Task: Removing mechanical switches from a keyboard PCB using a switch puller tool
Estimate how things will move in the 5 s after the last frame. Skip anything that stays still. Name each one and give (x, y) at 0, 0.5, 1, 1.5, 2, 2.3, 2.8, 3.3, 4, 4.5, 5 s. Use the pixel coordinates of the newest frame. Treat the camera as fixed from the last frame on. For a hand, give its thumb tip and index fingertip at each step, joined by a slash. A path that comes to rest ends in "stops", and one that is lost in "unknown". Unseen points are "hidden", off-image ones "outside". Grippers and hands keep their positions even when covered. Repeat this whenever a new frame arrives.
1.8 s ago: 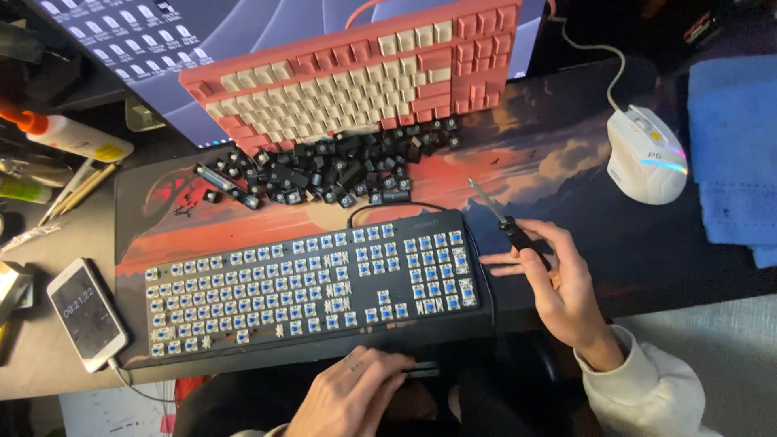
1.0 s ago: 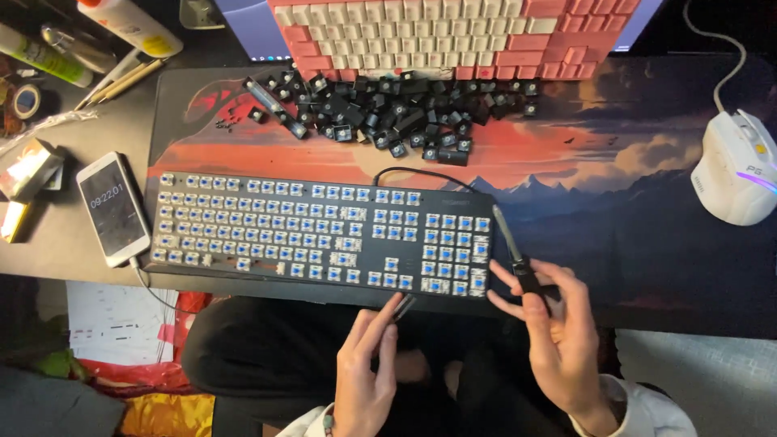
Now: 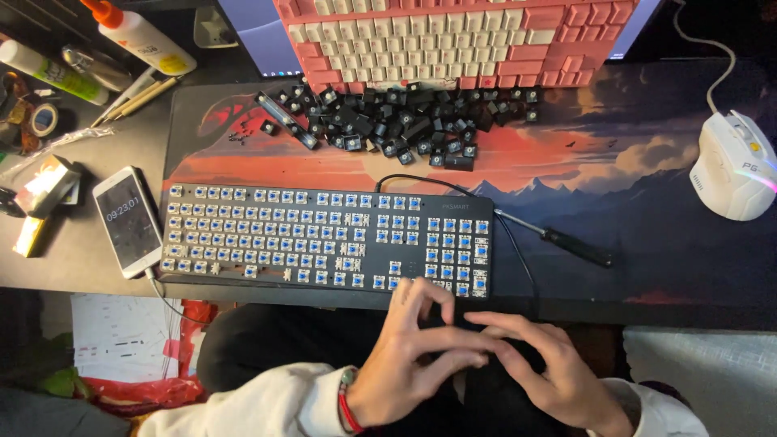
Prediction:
black tweezers: (486, 325) (513, 323) (551, 329) (539, 326) (538, 328) (535, 328) (531, 328) (528, 331) (520, 337) (540, 327) (552, 330)
black keyboard with exposed blue switches: (325, 240) (326, 238) (369, 228) stops
left hand: (480, 350)/(500, 340) (417, 311)/(441, 203) (465, 299)/(499, 188) (472, 298)/(493, 191) (470, 298)/(491, 194) (470, 297)/(491, 200) (469, 296)/(489, 205) (503, 295)/(525, 260) (427, 241)/(452, 240) (230, 122)/(233, 133) (231, 123)/(231, 130)
right hand: (495, 345)/(469, 312) (518, 332)/(513, 298) (540, 325)/(550, 311) (530, 323)/(543, 314) (529, 321)/(539, 311) (524, 320)/(536, 310) (521, 321)/(528, 314) (522, 330)/(522, 323) (516, 341)/(513, 332) (536, 329)/(536, 320) (543, 323)/(550, 316)

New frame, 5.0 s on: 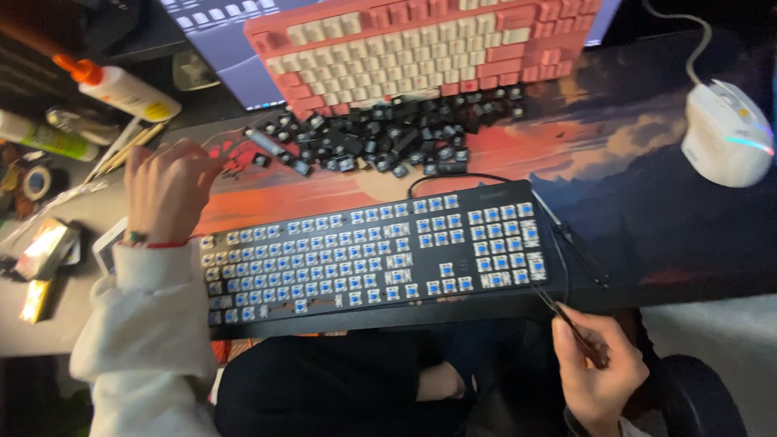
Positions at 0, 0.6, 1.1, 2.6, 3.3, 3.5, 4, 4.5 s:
black tweezers: (571, 327) (557, 314) (552, 309) (544, 303) stops
left hand: (220, 162)/(221, 169) (440, 294)/(449, 237) (443, 310)/(466, 256) stops
right hand: (560, 320)/(566, 312) (538, 299)/(550, 290) (533, 292)/(547, 284) stops

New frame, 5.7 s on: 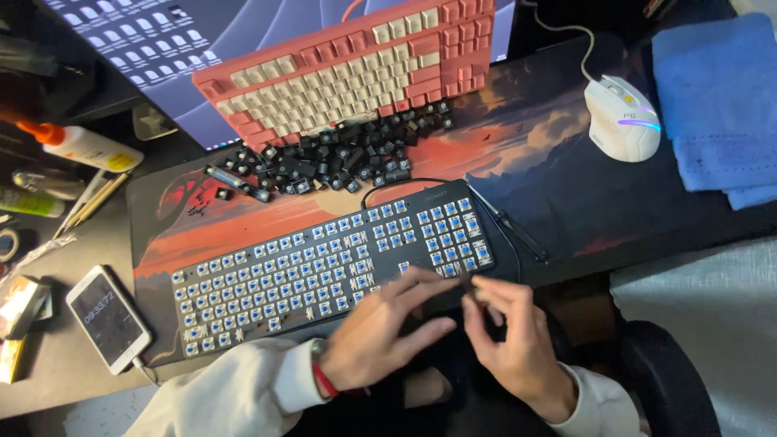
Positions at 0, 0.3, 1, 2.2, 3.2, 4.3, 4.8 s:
black-handled screwdriver: (506, 222) (506, 222) (578, 236) (515, 226) hidden (494, 220) (488, 219)
left hand: (452, 325)/(461, 281) (461, 300)/(471, 300) (449, 209)/(458, 203) (460, 200)/(452, 203) (453, 200)/(466, 205) (453, 192)/(464, 205) (462, 205)/(465, 208)
right hand: (465, 307)/(480, 280) (454, 344)/(483, 288) (579, 234)/(590, 231) (517, 225)/(525, 219) (463, 274)/(485, 247) (493, 231)/(497, 254) (485, 222)/(502, 251)

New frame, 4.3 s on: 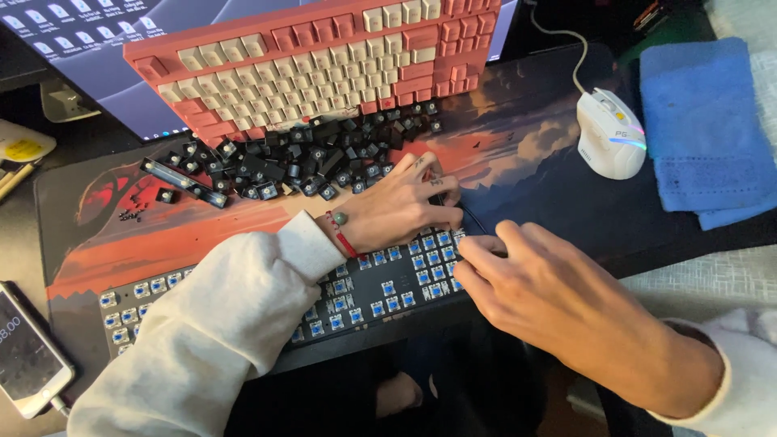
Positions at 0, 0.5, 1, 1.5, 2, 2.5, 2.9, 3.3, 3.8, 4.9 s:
black-handled screwdriver: (495, 251) (488, 256) (479, 258) (492, 257) (488, 249) (485, 247) (485, 247) (489, 246) (491, 246) (495, 242)
left hand: (441, 208)/(453, 224) (451, 223)/(454, 226) (440, 211)/(452, 226) (441, 206)/(452, 223) (421, 200)/(454, 217) (419, 199)/(455, 217) (428, 205)/(454, 221) (458, 219)/(448, 226) (454, 229)/(451, 225) (451, 232)/(452, 224)
right hand: (494, 263)/(497, 290) (487, 256)/(505, 288) (534, 258)/(508, 270) (505, 265)/(522, 262) (495, 260)/(519, 260) (498, 257)/(517, 257) (497, 256)/(523, 257) (499, 258)/(526, 252) (494, 257)/(533, 261) (531, 244)/(527, 271)

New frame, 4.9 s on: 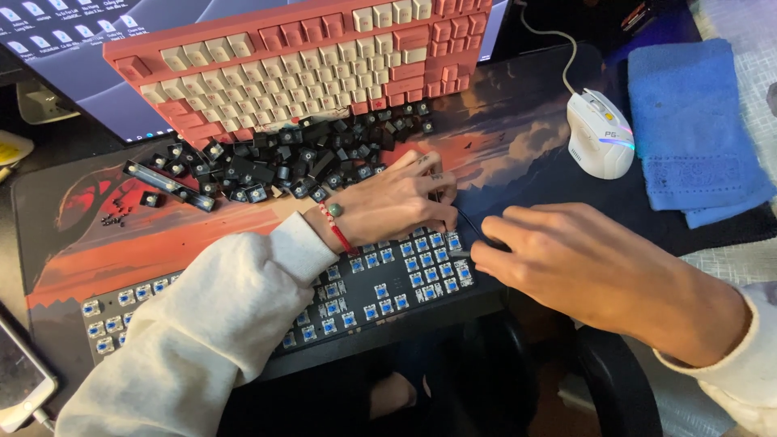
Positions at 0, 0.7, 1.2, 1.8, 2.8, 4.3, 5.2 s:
left hand: (444, 234)/(445, 226) (443, 229)/(440, 227) (447, 226)/(445, 229) (434, 224)/(431, 230) (438, 210)/(426, 229) (451, 226)/(447, 226) (455, 213)/(433, 228)
right hand: (524, 246)/(520, 274) (518, 240)/(502, 285) (484, 250)/(516, 259) (516, 246)/(505, 269) (491, 233)/(502, 258) (467, 258)/(516, 258) (522, 252)/(498, 262)

